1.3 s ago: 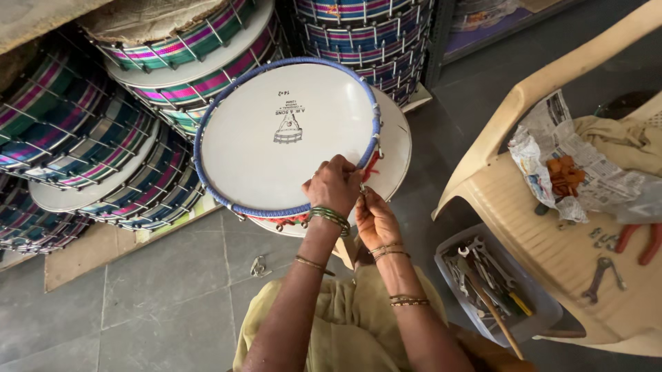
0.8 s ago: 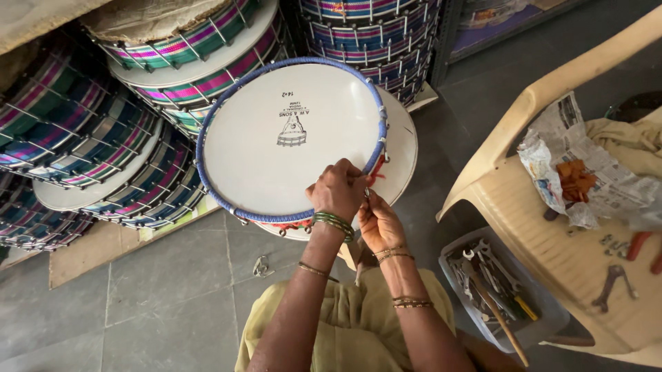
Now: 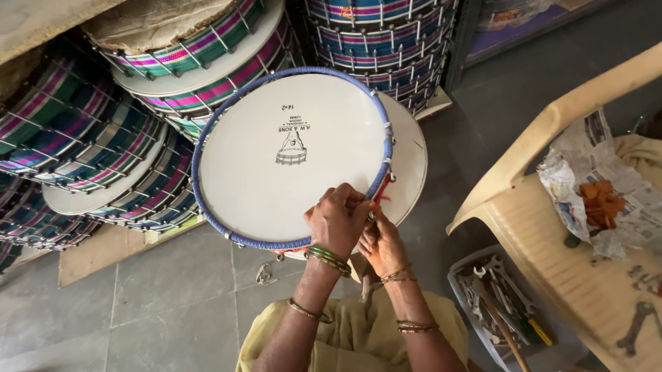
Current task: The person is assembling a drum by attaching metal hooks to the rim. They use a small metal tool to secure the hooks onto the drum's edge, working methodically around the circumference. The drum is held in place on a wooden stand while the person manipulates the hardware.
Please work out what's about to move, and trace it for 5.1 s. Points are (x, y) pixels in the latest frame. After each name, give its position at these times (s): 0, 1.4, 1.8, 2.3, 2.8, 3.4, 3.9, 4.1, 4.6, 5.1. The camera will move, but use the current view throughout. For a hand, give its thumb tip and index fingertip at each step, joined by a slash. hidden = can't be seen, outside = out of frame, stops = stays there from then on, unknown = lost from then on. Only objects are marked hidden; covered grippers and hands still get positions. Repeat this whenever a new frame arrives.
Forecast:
left hand: (370, 205)/(359, 203) (370, 207)/(359, 205) (370, 209)/(359, 207) (367, 223)/(357, 219) (366, 224)/(358, 220) (368, 224)/(358, 220) (373, 220)/(354, 207) (383, 195)/(373, 184) (392, 183)/(383, 178) (392, 181)/(383, 178)
right hand: (380, 205)/(375, 229) (380, 220)/(373, 220) (381, 217)/(373, 222) (381, 230)/(376, 228) (384, 233)/(378, 229) (382, 233)/(375, 230) (400, 222)/(395, 220) (407, 207)/(403, 202) (402, 204)/(398, 195) (399, 200)/(395, 191)

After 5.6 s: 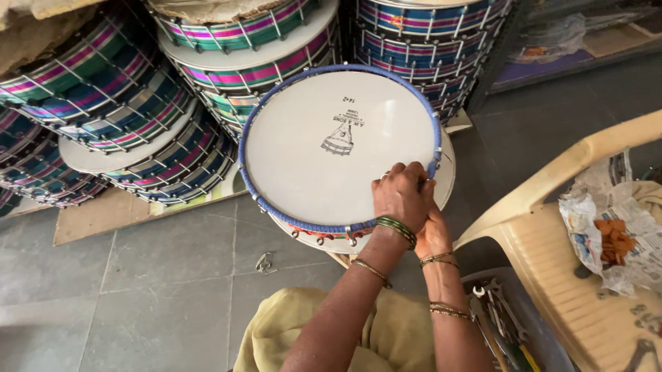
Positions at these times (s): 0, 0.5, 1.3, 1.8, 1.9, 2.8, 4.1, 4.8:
blue-rimmed drum with white head: (339, 149) (341, 148) (340, 151) (344, 148) (346, 149) (336, 161) (345, 161) (371, 155)
left hand: (432, 184)/(423, 181) (434, 183)/(425, 181) (432, 184)/(424, 181) (354, 188)/(345, 181) (299, 204)/(295, 198) (302, 234)/(308, 238) (285, 247)/(286, 249) (298, 258)/(295, 262)
right hand: (430, 195)/(416, 185) (432, 205)/(420, 196) (443, 189)/(435, 189) (442, 171)/(439, 161) (442, 171)/(442, 160) (542, 195)/(538, 186) (608, 309)/(606, 301) outside

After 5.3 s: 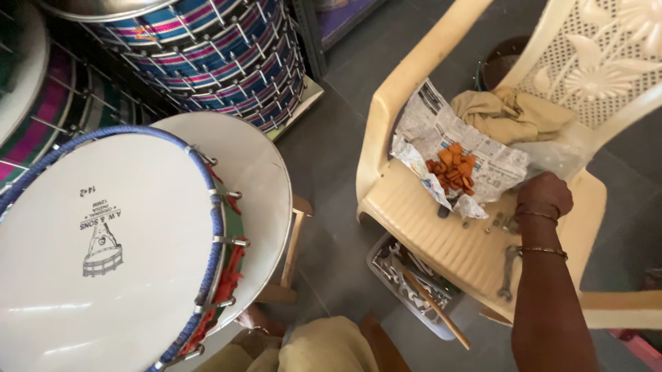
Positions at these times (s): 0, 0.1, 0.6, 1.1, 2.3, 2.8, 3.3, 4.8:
left hand: (241, 320)/(243, 322) (247, 316)/(249, 319) (261, 308)/(263, 310) (248, 307)/(251, 309) (220, 330)/(224, 319) outside outside outside
right hand: (535, 182)/(539, 185) (531, 182)/(536, 186) (527, 179)/(533, 183) (533, 185)/(534, 189) outside/(282, 346) outside outside outside

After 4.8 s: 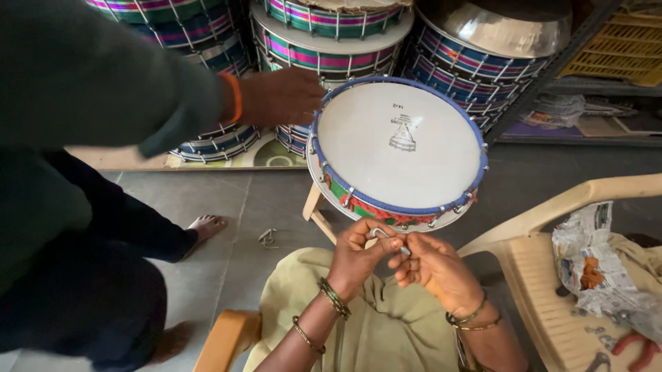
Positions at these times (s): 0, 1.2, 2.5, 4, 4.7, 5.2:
metal hook bolt: (387, 239) (378, 232) (379, 247) (390, 266) (368, 265) (398, 275)
left hand: (396, 240)/(391, 234) (390, 233)/(383, 228) (389, 246)/(378, 248) (394, 277)/(397, 271) (384, 270)/(375, 265) (401, 286)/(387, 282)
right hand: (415, 237)/(398, 247) (402, 240)/(395, 241) (392, 265)/(387, 264) (395, 287)/(389, 293) (387, 295)/(384, 295) (407, 277)/(402, 276)

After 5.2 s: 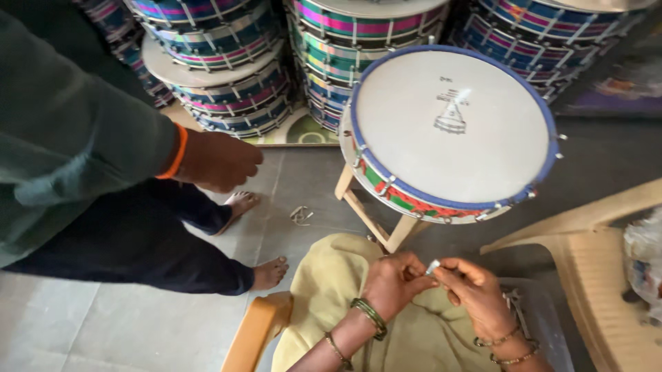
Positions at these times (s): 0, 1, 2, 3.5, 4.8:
metal hook bolt: (431, 269) (441, 262) (475, 224) hidden (449, 218)
left hand: (435, 281)/(419, 276) (436, 279)/(437, 281) (429, 277)/(433, 266) (467, 212)/(467, 202) (473, 213)/(462, 204)
right hand: (441, 271)/(435, 270) (452, 261)/(444, 255) (479, 231)/(476, 223) (451, 243)/(454, 236) (445, 229)/(444, 224)

